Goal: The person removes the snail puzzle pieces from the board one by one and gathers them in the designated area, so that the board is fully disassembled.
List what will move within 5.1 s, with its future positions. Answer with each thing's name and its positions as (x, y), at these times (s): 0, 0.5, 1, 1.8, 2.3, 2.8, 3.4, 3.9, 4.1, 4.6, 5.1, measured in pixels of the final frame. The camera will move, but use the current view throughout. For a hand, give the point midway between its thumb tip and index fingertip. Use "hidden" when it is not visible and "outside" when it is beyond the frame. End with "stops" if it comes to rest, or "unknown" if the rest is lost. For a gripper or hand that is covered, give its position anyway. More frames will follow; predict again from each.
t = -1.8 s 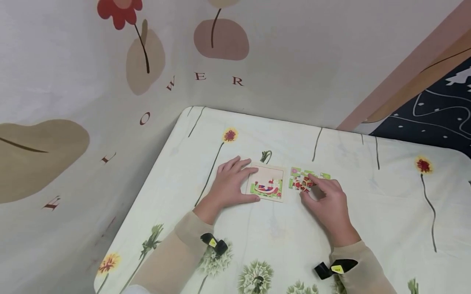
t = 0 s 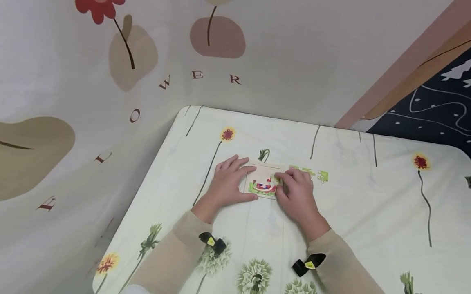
green and red side puzzle piece: (274, 181) (274, 182) (274, 182) (274, 181) (273, 182) (274, 182) (274, 180) (278, 180) (288, 176) (321, 182) (321, 185)
right hand: (271, 181) (265, 181) (265, 184) (266, 183) (265, 182) (265, 183) (266, 182) (270, 179) (282, 176) (315, 182) (315, 188)

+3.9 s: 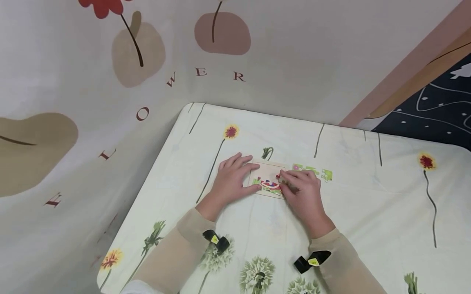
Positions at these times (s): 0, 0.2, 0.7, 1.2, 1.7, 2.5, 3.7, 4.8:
green and red side puzzle piece: (282, 179) (292, 175) (326, 182) stops
right hand: (274, 178) (286, 175) (319, 181) (319, 187) (318, 186) (254, 183) stops

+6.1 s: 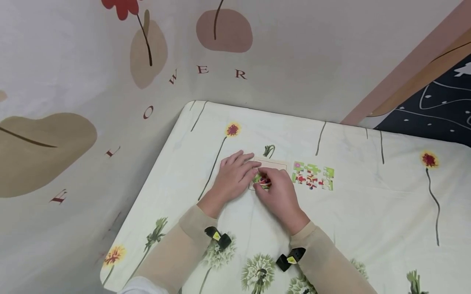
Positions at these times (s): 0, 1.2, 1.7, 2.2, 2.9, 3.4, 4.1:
green corner puzzle piece: (260, 179) (267, 178) (294, 187) (297, 192) (296, 189) hidden hidden
right hand: (250, 177) (257, 176) (286, 186) (289, 191) (286, 187) (261, 182) (258, 182)

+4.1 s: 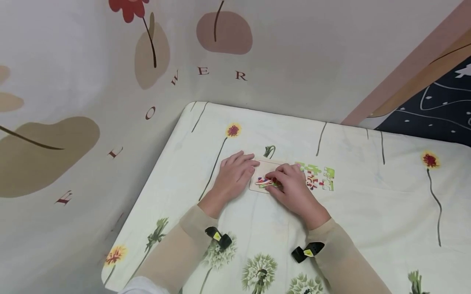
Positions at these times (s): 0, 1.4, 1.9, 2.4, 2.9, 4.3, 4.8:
red and purple striped puzzle piece: (265, 183) (285, 184) (303, 188) (309, 193) (309, 193) hidden hidden
right hand: (260, 183) (282, 186) (300, 193) (308, 197) (310, 197) (280, 187) (268, 185)

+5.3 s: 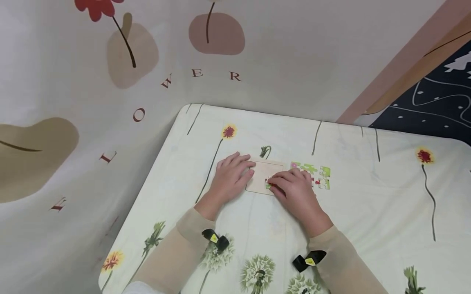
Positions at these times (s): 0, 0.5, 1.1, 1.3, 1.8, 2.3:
green corner puzzle piece with red spots: (271, 184) (274, 185) (300, 187) (309, 190) (322, 196) hidden
right hand: (263, 185) (267, 187) (293, 192) (303, 194) (314, 199) unknown

